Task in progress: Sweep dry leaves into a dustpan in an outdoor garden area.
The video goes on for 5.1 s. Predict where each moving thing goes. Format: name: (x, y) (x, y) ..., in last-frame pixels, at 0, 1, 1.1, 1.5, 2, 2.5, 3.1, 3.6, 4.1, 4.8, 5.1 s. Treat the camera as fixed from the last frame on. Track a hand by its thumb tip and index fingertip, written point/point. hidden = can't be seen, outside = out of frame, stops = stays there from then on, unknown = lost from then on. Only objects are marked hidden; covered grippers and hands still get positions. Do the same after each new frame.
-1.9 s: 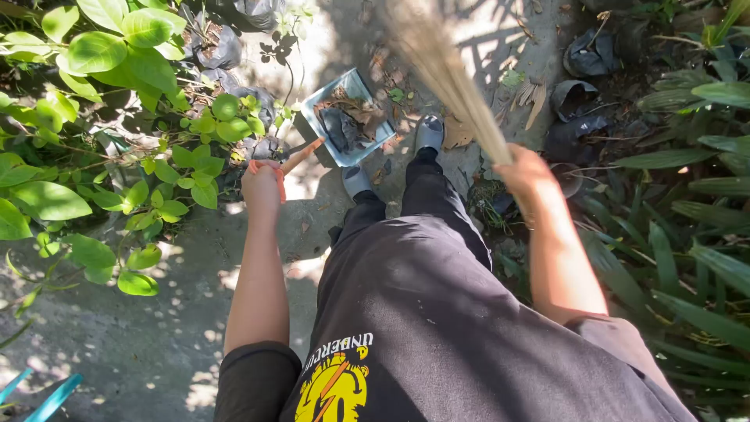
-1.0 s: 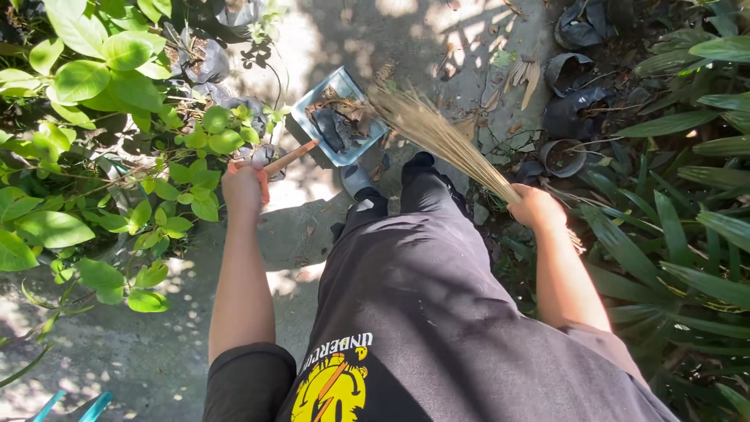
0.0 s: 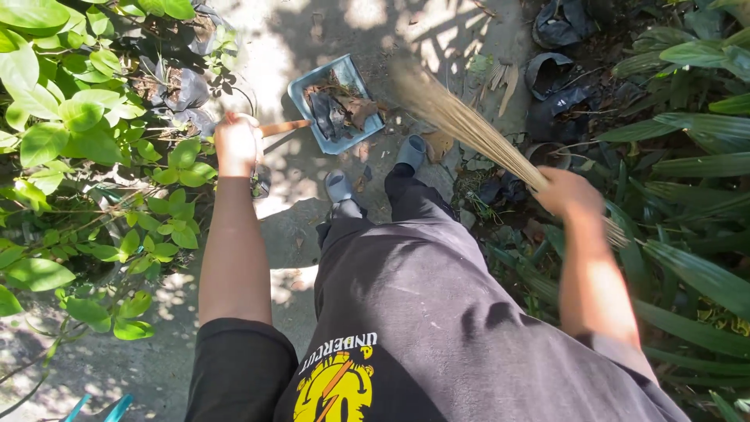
stick broom: (475, 131) (432, 192) (415, 196) (469, 168) (425, 154) (417, 164) (449, 206) (445, 218) (426, 221) (404, 238) (366, 259)
blue dustpan with orange handle: (336, 105) (297, 127) (296, 127) (300, 129) (295, 131) (277, 149) (279, 155) (291, 183) (292, 197) (260, 235) (257, 231)
left hand: (245, 119)/(256, 122) (246, 122)/(248, 126) (244, 124)/(249, 126) (225, 138)/(225, 140) (218, 144)/(226, 146) (221, 138)/(230, 145) (208, 158)/(217, 163) (203, 195)/(212, 198) (202, 215)/(214, 218) (206, 233)/(214, 237) (209, 226)/(217, 232)
right hand: (538, 197)/(537, 170) (462, 254)/(466, 226) (468, 264)/(465, 234) (508, 252)/(519, 218) (479, 199)/(469, 174) (451, 224)/(452, 199) (480, 283)/(488, 252) (479, 286)/(484, 260) (460, 281)/(461, 258) (426, 307)/(434, 282) (410, 336)/(412, 303)

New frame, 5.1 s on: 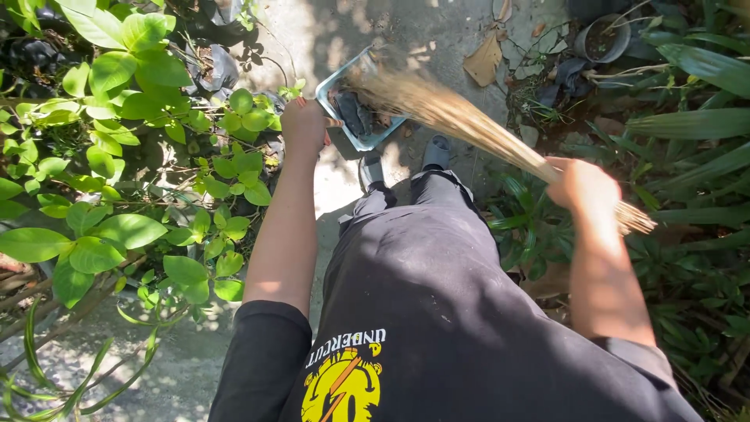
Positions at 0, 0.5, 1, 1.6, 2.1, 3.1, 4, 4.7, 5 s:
stick broom: (475, 127) (479, 154) (482, 146) (516, 99) (561, 107) (463, 149) (535, 128) (435, 100) (500, 86)
blue dustpan with orange handle: (361, 101) (361, 104) (365, 109) (351, 128) (367, 120) (340, 135) (334, 129) stops
left hand: (309, 105)/(317, 113) (314, 108)/(315, 120) (299, 131)/(300, 139) (276, 183)/(284, 179) (289, 166)/(299, 165) (286, 156)/(287, 158) (270, 159)/(274, 161) (311, 182)/(318, 186) (308, 167)/(315, 169)
right hand: (554, 190)/(544, 157) (552, 207)/(539, 181) (541, 192)/(527, 169) (571, 167)/(566, 137) (649, 154)/(625, 124) (509, 196)/(504, 181) (562, 210)/(567, 185) (497, 122)/(497, 113) (582, 147)/(576, 104)

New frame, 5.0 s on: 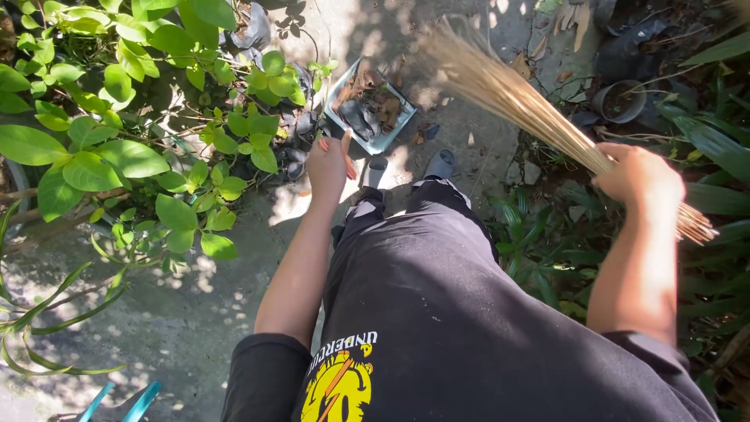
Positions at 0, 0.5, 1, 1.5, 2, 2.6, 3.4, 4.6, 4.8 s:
stick broom: (533, 111) (507, 150) (489, 169) (484, 170) (510, 177) (530, 188) (563, 165) (656, 29) (676, 0)
blue dustpan with orange handle: (370, 107) (366, 99) (366, 106) (372, 98) (379, 99) (431, 80) (455, 76) outside outside
left hand: (332, 140)/(337, 145) (317, 102)/(320, 112) (324, 112)/(322, 116) (330, 87)/(327, 92) (319, 107)/(321, 112) (286, 155)/(289, 139) (329, 150)/(331, 130) outside outside
right hand: (596, 186)/(599, 145) (573, 219)/(568, 184) (541, 239)/(543, 204) (522, 227)/(522, 200) (531, 260)/(546, 236) (532, 267)/(547, 253) (553, 249)/(568, 237) (648, 132)/(648, 133) (672, 98)/(663, 102)

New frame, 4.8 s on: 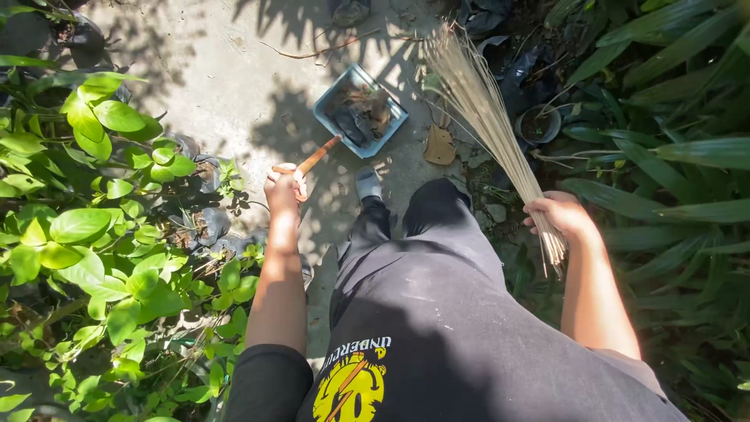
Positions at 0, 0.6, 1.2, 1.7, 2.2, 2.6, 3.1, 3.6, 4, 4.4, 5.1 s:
stick broom: (492, 129) (488, 43) (524, 30) (546, 65) (525, 76) (489, 103) (487, 116) (489, 127) (460, 119) (487, 146) (494, 124)
blue dustpan with orange handle: (360, 111) (378, 78) (383, 75) (384, 70) (387, 73) (374, 95) (359, 107) (355, 116) (333, 132) stops
left hand: (293, 173)/(292, 166) (336, 124)/(335, 128) (332, 88)/(345, 99) (334, 85)/(347, 93) (327, 95)/(341, 109) (325, 105)/(336, 117) (327, 106)/(336, 114) (301, 132)/(317, 145) (281, 155)/(292, 159) (283, 135)/(296, 155) (257, 168)/(261, 167)
right hand: (531, 206)/(529, 204) (532, 85)/(532, 74) (596, 87)/(590, 61) (669, 106)/(652, 72) (604, 123)/(587, 96) (567, 148)/(552, 122) (540, 173)/(533, 149) (555, 193)/(554, 157) (505, 173)/(507, 159) (549, 203)/(554, 175) (574, 179)/(571, 140)

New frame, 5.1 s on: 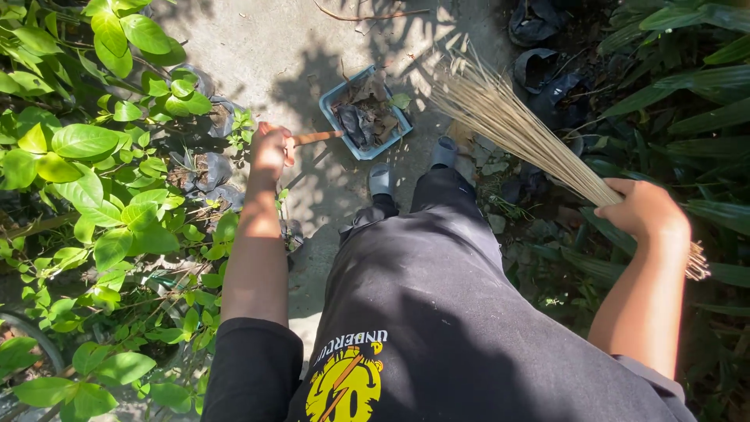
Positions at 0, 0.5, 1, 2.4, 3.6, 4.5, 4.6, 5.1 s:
stick broom: (533, 143) (488, 94) (528, 55) (495, 93) (502, 122) (485, 72) (510, 40) (488, 54)
blue dustpan with orange handle: (366, 114) (373, 75) (387, 84) (361, 119) (336, 148) (349, 89) (350, 82) (357, 84)
left hand: (285, 130)/(289, 129) (321, 122)/(325, 118) (306, 125)/(316, 123) (304, 141)/(309, 148) (286, 155)/(302, 163) (287, 143)/(292, 149) (288, 132)/(295, 139) (297, 132)/(304, 139)
right hand: (599, 216)/(605, 178) (556, 138)/(551, 115) (599, 103)/(593, 82) (564, 123)/(553, 103) (549, 198)/(561, 169) (587, 78)/(568, 61) (612, 53)/(590, 33) (593, 52)/(569, 35)

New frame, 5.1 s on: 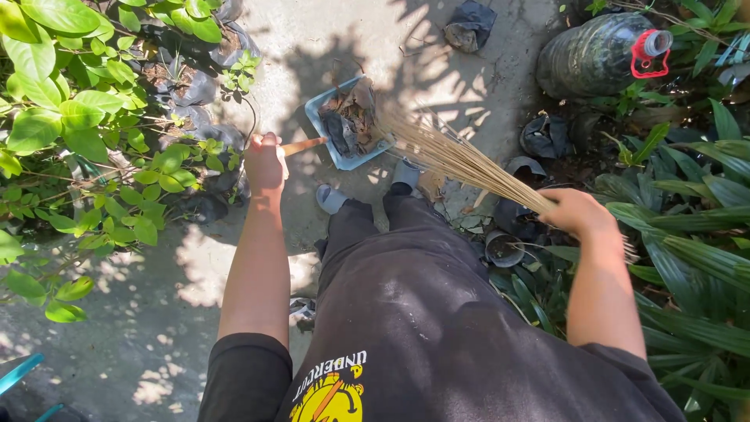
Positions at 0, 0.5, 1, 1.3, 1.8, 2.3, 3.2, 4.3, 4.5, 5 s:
stick broom: (471, 165) (472, 154) (447, 177) (426, 204) (407, 183) (434, 216) (409, 220) (410, 220) (424, 229) (421, 274)
blue dustpan with orange handle: (349, 123) (349, 128) (331, 140) (312, 153) (283, 166) (274, 169) (291, 149) (329, 122) (335, 123) (344, 136)
left hand: (270, 133)/(273, 142) (280, 129)/(286, 135) (264, 134)/(275, 147) (263, 139)/(273, 152) (211, 153)/(221, 169) (215, 150)/(229, 166) (191, 200)/(194, 193) (228, 219)/(232, 204) (234, 215)/(237, 199) (245, 220)/(247, 207)
right hand: (541, 221)/(535, 193) (512, 211)/(518, 184) (488, 232)/(491, 208) (475, 279)/(482, 246) (434, 259)/(442, 233) (465, 289)/(479, 255) (454, 308)/(466, 272) (447, 314)/(462, 276) (453, 321)/(471, 285) (431, 353)/(442, 334)

